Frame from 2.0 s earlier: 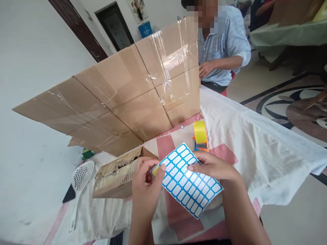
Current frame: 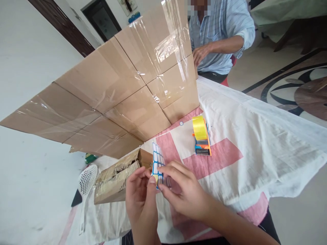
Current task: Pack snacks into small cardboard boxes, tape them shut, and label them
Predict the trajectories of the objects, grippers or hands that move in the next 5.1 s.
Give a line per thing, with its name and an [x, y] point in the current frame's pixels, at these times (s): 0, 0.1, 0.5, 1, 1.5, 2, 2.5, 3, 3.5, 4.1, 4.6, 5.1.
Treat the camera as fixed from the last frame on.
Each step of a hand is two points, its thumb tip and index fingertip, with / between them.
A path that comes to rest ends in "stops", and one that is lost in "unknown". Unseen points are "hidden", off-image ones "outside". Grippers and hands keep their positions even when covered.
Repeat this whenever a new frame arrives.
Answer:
blue-bordered label sheet: [159, 167] [162, 162] [166, 162] [165, 164] [174, 169] [171, 176] [175, 164] [181, 141] stops
small cardboard box with torn top: [120, 178] [120, 178] [120, 178] [120, 178] [120, 178] [120, 178] [120, 178] [120, 178] [120, 178] [120, 178] [120, 178] [127, 177]
small label sticker: hidden hidden hidden hidden [169, 182] [178, 178] [203, 159] [212, 150] [210, 141] [190, 151] [160, 167] [154, 165]
left hand: [152, 176]/[144, 170] [153, 177]/[144, 171] [157, 179]/[142, 172] [161, 185]/[147, 176] [156, 182]/[145, 176] [152, 177]/[144, 172] [153, 158]/[153, 152] [166, 128]/[169, 123] [192, 143]/[193, 134] [173, 142]/[180, 141] [104, 201]/[107, 196] [99, 197]/[103, 186]
right hand: [162, 184]/[155, 174] [162, 184]/[156, 174] [163, 183]/[160, 173] [169, 183]/[164, 177] [175, 183]/[170, 187] [182, 178]/[181, 185] [209, 158]/[205, 164] [218, 149]/[214, 154] [215, 142]/[212, 149] [194, 149]/[191, 150] [164, 169]/[161, 171] [158, 168]/[155, 170]

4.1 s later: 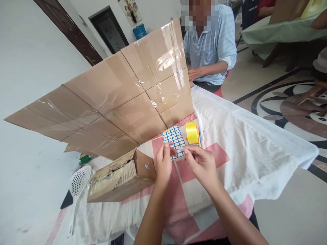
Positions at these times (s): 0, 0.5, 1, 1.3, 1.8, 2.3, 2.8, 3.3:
small label sticker: [181, 151] [154, 167] [149, 166] [148, 167] stops
left hand: [167, 143]/[174, 143] [99, 196]/[102, 192] [93, 196]/[97, 186] [94, 192]/[97, 183] [93, 194]/[93, 182] [97, 189]/[98, 179] [97, 188]/[99, 179] [99, 189]/[101, 180]
right hand: [185, 150]/[182, 151] [157, 168]/[154, 170] [152, 168]/[150, 170] [151, 168]/[149, 170] [151, 172]/[143, 171] [151, 182]/[152, 157] [145, 192]/[151, 154] [151, 174]/[146, 166]

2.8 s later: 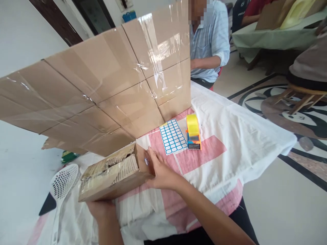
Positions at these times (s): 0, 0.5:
right hand: [147, 185]/[150, 148] [152, 167]/[146, 159]

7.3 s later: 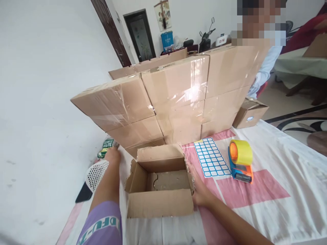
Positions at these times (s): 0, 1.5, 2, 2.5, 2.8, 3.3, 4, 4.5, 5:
green and clear snack bag: [107, 146] [176, 169] [169, 177] [168, 181] [168, 185] [168, 185] hidden hidden hidden
left hand: [122, 149]/[117, 148] [149, 162]/[153, 156] [134, 174]/[137, 166] [143, 181]/[147, 174] [145, 184]/[148, 177] [135, 208]/[137, 185] [185, 203]/[182, 179] stops
right hand: [180, 196]/[185, 160] [184, 197]/[182, 170] unknown

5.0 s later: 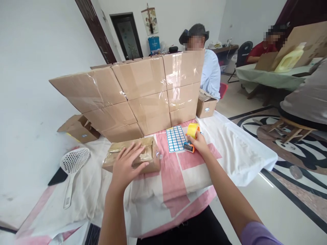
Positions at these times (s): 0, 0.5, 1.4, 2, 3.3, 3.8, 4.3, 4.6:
tape dispenser with yellow roll: [192, 137] [188, 141] [185, 148] [180, 148] [190, 147] [187, 148] [188, 151] [192, 156]
left hand: [146, 160]/[144, 147] [185, 160]/[182, 151] [186, 162]/[183, 155] [179, 156]/[178, 156] [192, 170]/[190, 166] [185, 171]/[184, 165] [187, 171]/[176, 170] [187, 173]/[177, 174]
right hand: [187, 135]/[190, 134] [188, 134]/[185, 135] [184, 140]/[180, 141] [180, 143]/[178, 145] [198, 134]/[189, 140] [195, 137]/[192, 146] [195, 137]/[190, 144] [201, 141]/[199, 149]

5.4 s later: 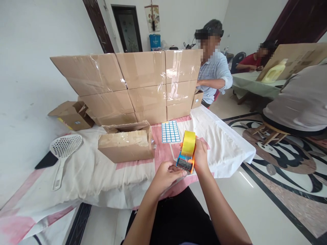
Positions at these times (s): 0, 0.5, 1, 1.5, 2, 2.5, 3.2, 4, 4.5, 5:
tape dispenser with yellow roll: [188, 150] [188, 152] [196, 149] [190, 131] stops
strip of clear tape: [176, 178] [177, 175] [173, 171] [157, 165] [153, 160] [144, 132] [133, 136] [139, 134] hidden hidden
left hand: [188, 172]/[185, 167] [182, 168]/[183, 173] [173, 163]/[172, 173] [159, 157]/[160, 152] [153, 160]/[155, 153] [118, 137]/[115, 126] [124, 143]/[126, 133] [128, 144]/[133, 141] [171, 145]/[172, 138] [167, 136]/[162, 129]
right hand: [195, 136]/[188, 142] [196, 137]/[190, 142] [206, 134]/[197, 137] [187, 126]/[189, 125] [153, 156]/[153, 156] [144, 126]/[145, 129] [134, 132]/[134, 133] [140, 127]/[143, 121] [171, 121]/[174, 120] [170, 124]/[170, 125]

